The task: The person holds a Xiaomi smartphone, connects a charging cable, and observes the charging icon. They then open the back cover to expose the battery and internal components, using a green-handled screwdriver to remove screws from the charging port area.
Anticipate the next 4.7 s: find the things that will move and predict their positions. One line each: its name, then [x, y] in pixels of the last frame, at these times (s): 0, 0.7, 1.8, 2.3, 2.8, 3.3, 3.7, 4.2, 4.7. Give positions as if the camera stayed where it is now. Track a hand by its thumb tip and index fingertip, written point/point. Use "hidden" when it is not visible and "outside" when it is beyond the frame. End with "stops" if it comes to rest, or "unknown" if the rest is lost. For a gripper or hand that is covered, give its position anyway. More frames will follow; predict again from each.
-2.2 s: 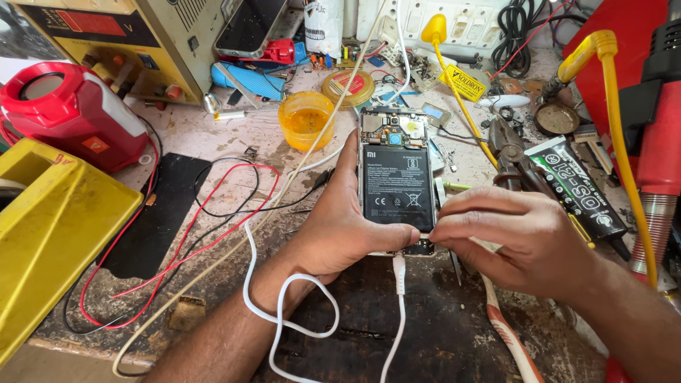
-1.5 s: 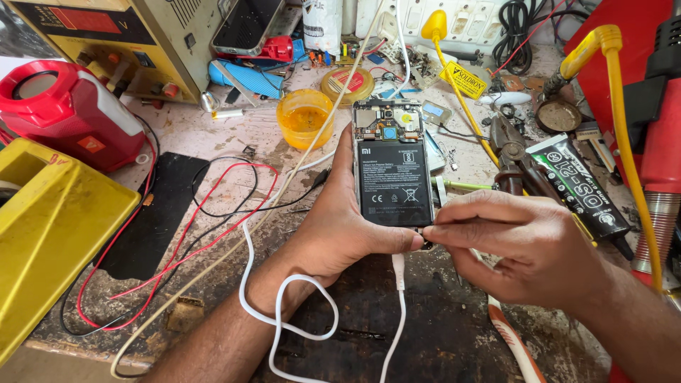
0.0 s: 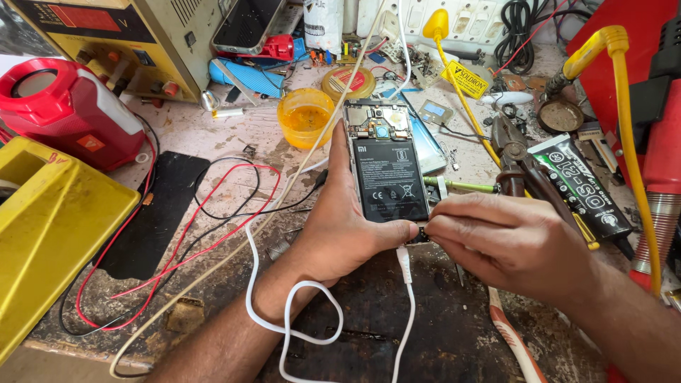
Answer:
opened Xiaomi smartphone: [387, 171] [390, 177] [385, 162] [378, 164] [380, 165] [381, 168] [379, 162] [377, 161] [399, 157]
left hand: [418, 227]/[340, 113] [409, 227]/[347, 125] [412, 227]/[346, 107] [413, 224]/[361, 114] [407, 229]/[354, 114] [411, 228]/[364, 118] [409, 228]/[354, 118] [404, 227]/[355, 116] [412, 232]/[349, 115]
right hand: [442, 243]/[434, 224] [442, 254]/[433, 232] [440, 228]/[433, 213] [438, 227]/[426, 216] [439, 233]/[425, 218] [441, 234]/[426, 219] [444, 234]/[422, 220] [434, 225]/[432, 198] [451, 206]/[437, 193]

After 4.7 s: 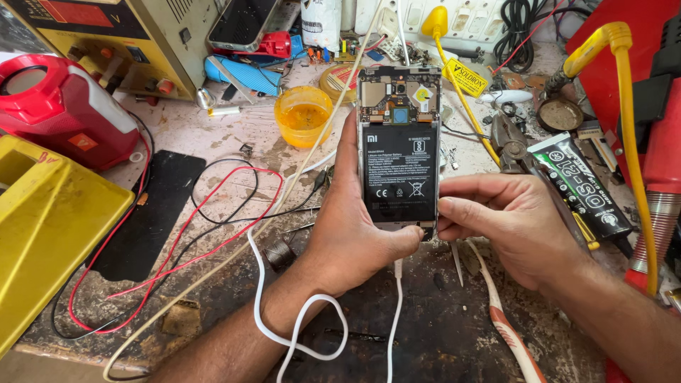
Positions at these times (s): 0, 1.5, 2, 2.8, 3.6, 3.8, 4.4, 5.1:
opened Xiaomi smartphone: [399, 155] [410, 165] [409, 165] [401, 166] [399, 166] [403, 164] [424, 138] [399, 295]
white charging cable: [261, 264] [265, 265] [266, 264] [262, 264] [258, 264] [256, 264] [211, 277] [211, 288]
left hand: [412, 232]/[348, 112] [415, 242]/[358, 115] [416, 241]/[359, 116] [422, 243]/[356, 118] [417, 232]/[372, 122] [416, 232]/[373, 123] [353, 207]/[344, 145] [278, 319]/[247, 242]
right hand: [451, 205]/[436, 191] [452, 208]/[440, 205] [448, 218]/[437, 209] [440, 237]/[433, 209] [439, 233]/[428, 199] [431, 226]/[430, 202] [458, 194]/[436, 170] [452, 328]/[415, 285]

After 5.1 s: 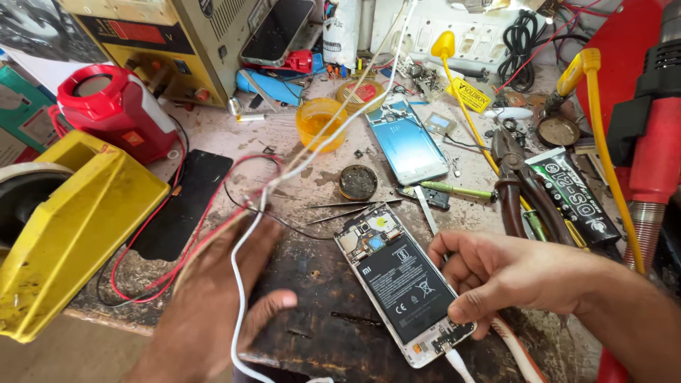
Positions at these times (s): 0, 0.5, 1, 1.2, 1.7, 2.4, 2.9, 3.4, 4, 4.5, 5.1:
opened Xiaomi smartphone: [403, 284] [412, 295] [404, 299] [400, 292] [391, 302] [423, 300] [400, 306] [382, 263] stops
white charging cable: [235, 266] [293, 244] [287, 315] [294, 217] [294, 215] [294, 215] [298, 207] [265, 268] stops
black phone speaker module: [432, 198] [432, 198] [432, 198] [432, 198] [432, 198] [432, 198] [432, 198] [432, 198] [432, 198] [435, 201] [447, 184]
left hand: [292, 299]/[269, 229] [293, 297]/[309, 261] [316, 238]/[326, 200] [337, 275]/[332, 238] [361, 289]/[327, 232] [338, 284]/[333, 227] [289, 246]/[306, 227] [383, 339]/[381, 279] [395, 358]/[401, 313] [381, 337]/[372, 288] [388, 266]/[371, 216]
right hand: [451, 313]/[419, 278] [461, 334]/[445, 288] [450, 332]/[442, 281] [443, 326]/[440, 276] [438, 338]/[413, 280] [457, 343]/[424, 239] [435, 332]/[403, 242] [423, 282]/[413, 258] [451, 203]/[449, 184] [446, 220]/[448, 195] [471, 188]/[459, 183]

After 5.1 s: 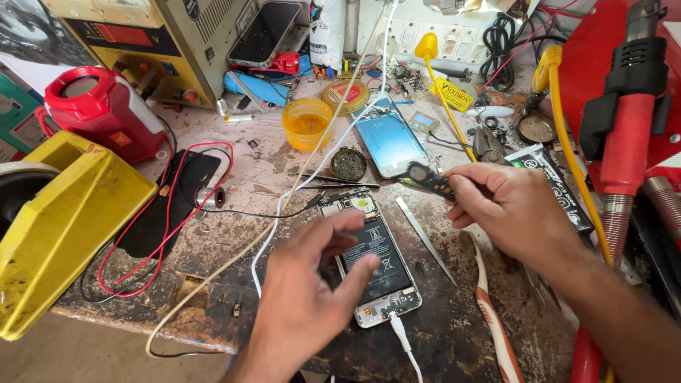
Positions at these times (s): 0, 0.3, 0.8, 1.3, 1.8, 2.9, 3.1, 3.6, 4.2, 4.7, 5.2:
black phone speaker module: [432, 181] [401, 210] [409, 199] [399, 262] [393, 277] [386, 307] [386, 307] [404, 305] stops
green-handled screwdriver: [434, 185] [434, 185] [434, 185] [434, 185] [434, 185] [434, 185] [434, 185] [434, 185] [434, 185] [507, 149] [523, 125]
blue phone back cover: [389, 137] [389, 137] [389, 137] [389, 137] [389, 137] [389, 137] [389, 137] [389, 137] [389, 137] [397, 136] [384, 118]
left hand: [375, 261]/[358, 213] [401, 221]/[389, 196] [353, 229]/[357, 191] [319, 239]/[337, 197] [321, 225]/[317, 192] [358, 339]/[361, 311] [363, 342]/[371, 314] [359, 317]/[362, 279] [435, 243]/[457, 186] [410, 187]/[413, 170] [409, 172]/[413, 164]
right hand: [456, 184]/[445, 180] [430, 213]/[421, 197] [442, 202]/[429, 189] [423, 257]/[416, 249] [417, 280]/[411, 263] [427, 310]/[405, 303] [416, 315]/[409, 307] [416, 260]/[407, 259] [473, 178]/[464, 164] [495, 147]/[504, 139] [513, 133]/[506, 122]

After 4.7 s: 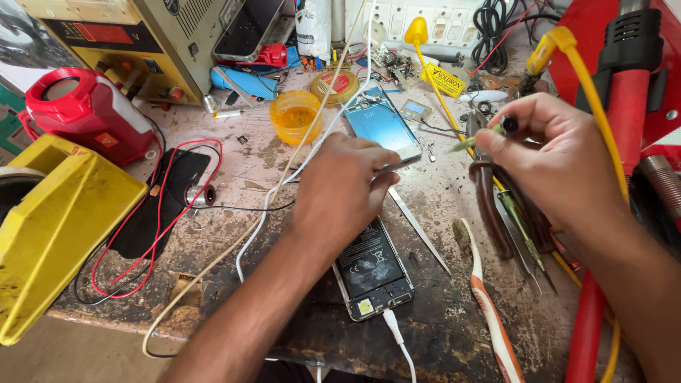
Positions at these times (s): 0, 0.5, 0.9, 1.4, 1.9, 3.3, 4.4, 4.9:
green-handled screwdriver: [482, 135] [502, 110] [520, 111] [487, 140] [481, 149] [464, 195] [400, 254] [397, 264]
blue phone back cover: [381, 127] [368, 108] [368, 107] [369, 103] [364, 112] stops
left hand: [396, 178]/[398, 160] [396, 163]/[401, 154] [424, 167]/[418, 166] [419, 158]/[419, 152] [431, 178]/[425, 158] [412, 259]/[418, 263] [372, 312]/[379, 289] [373, 313]/[381, 299]
right hand: [481, 134]/[490, 125] [499, 119]/[493, 107] [508, 125]/[493, 90] [474, 177]/[471, 167] [447, 166]/[451, 155] [428, 216]/[487, 132] [388, 288]/[392, 220] [394, 298]/[393, 232]

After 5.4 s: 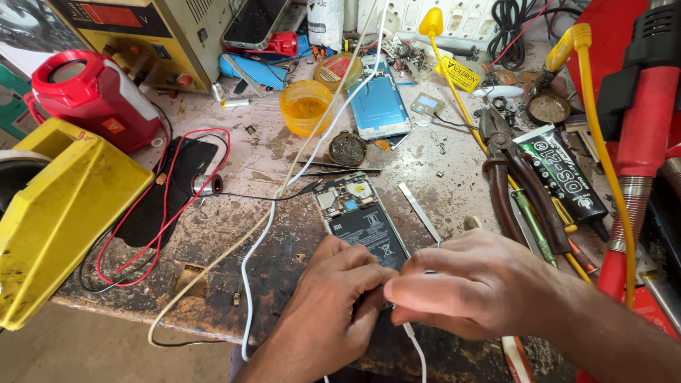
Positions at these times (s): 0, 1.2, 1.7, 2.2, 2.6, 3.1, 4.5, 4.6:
green-handled screwdriver: [410, 285] [408, 291] [405, 290] [484, 193] [464, 206] [465, 201] [493, 170] [493, 171]
left hand: [378, 301]/[396, 280] [370, 318]/[403, 260] [369, 320]/[402, 257] [374, 314]/[405, 266] [349, 308]/[386, 243] [353, 314]/[353, 177] [308, 216]/[306, 204] [310, 220]/[305, 194]
right hand: [398, 324]/[396, 289] [423, 313]/[382, 263] [420, 317]/[375, 260] [458, 201]/[450, 137] [433, 215]/[436, 196] [438, 207]/[446, 186] [469, 174]/[482, 160] [469, 174]/[481, 159]

